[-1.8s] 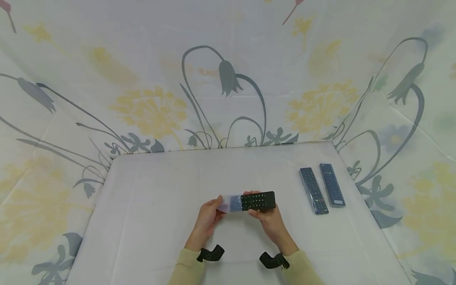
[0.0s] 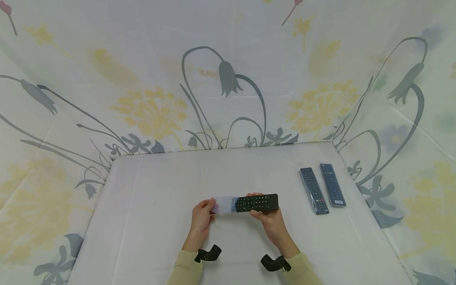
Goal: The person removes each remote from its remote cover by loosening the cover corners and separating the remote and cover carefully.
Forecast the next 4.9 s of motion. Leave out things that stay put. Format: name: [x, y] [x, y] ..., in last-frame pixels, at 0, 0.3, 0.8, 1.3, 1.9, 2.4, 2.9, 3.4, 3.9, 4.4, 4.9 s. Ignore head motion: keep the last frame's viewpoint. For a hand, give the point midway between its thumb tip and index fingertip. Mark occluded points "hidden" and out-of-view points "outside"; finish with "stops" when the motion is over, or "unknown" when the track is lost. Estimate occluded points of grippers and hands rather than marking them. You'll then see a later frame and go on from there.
black remote with red button: [255, 203] [256, 204] [258, 202] [258, 202] [258, 202] [258, 203] [257, 208] [255, 207] [250, 206] [240, 202] [229, 198]
translucent remote cover: [224, 205] [224, 205] [221, 205] [217, 205] [210, 209] [205, 211] [205, 207] [205, 201] stops
left hand: [218, 200] [217, 200] [214, 199] [209, 198] [206, 196] [207, 195] [202, 196] stops
right hand: [254, 203] [254, 202] [256, 202] [258, 201] [258, 199] [258, 200] [261, 201] [258, 203] [256, 202] [245, 200] [235, 196]

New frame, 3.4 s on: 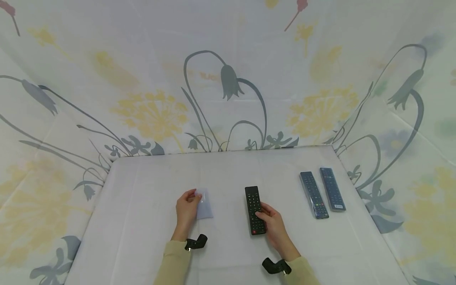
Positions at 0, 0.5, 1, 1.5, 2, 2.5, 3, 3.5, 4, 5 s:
black remote with red button: [255, 210] [249, 210] [242, 209] [230, 205] [221, 209] stops
right hand: [258, 207] [256, 205] [245, 203] [235, 198] [227, 206] [226, 206] [232, 204] [248, 191] [276, 184] [321, 194]

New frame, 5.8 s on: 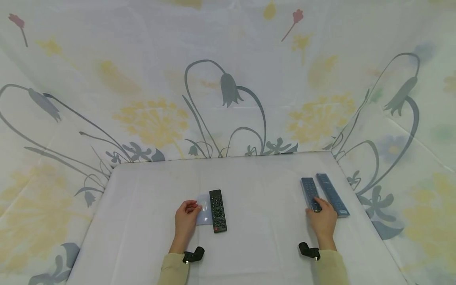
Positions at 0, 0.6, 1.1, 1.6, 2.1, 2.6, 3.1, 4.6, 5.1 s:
long black remote: [313, 199] [306, 200] [293, 202] [276, 202] [259, 209] [251, 214] [249, 212] [243, 204] [243, 203]
long translucent remote cover: [313, 199] [306, 200] [293, 202] [276, 202] [259, 209] [251, 214] [249, 212] [243, 204] [243, 203]
left hand: [201, 203] [201, 202] [208, 199] [219, 199] [231, 198] [238, 199] [237, 198] [244, 194] [242, 196]
right hand: [313, 202] [310, 203] [296, 203] [280, 205] [268, 212] [261, 217] [256, 213] [249, 196] [246, 195]

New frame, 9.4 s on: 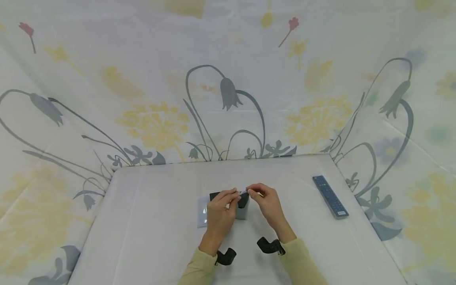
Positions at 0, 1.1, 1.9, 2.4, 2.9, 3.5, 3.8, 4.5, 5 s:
right hand: [248, 190] [245, 196] [244, 196] [244, 196] [244, 196] [246, 197] [253, 192] [249, 199] [249, 197]

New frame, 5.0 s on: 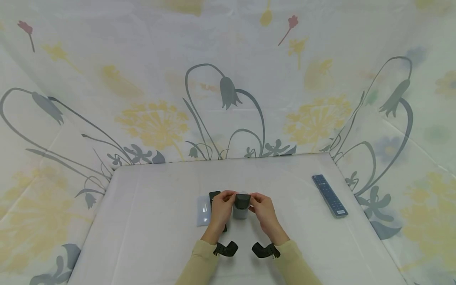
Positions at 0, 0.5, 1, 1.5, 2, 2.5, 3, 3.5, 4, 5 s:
left hand: [239, 193] [236, 197] [235, 199] [235, 200] [233, 203] [232, 205] [232, 207] stops
right hand: [249, 196] [249, 195] [250, 196] [250, 199] [251, 200] [250, 203] [250, 203] [249, 206] stops

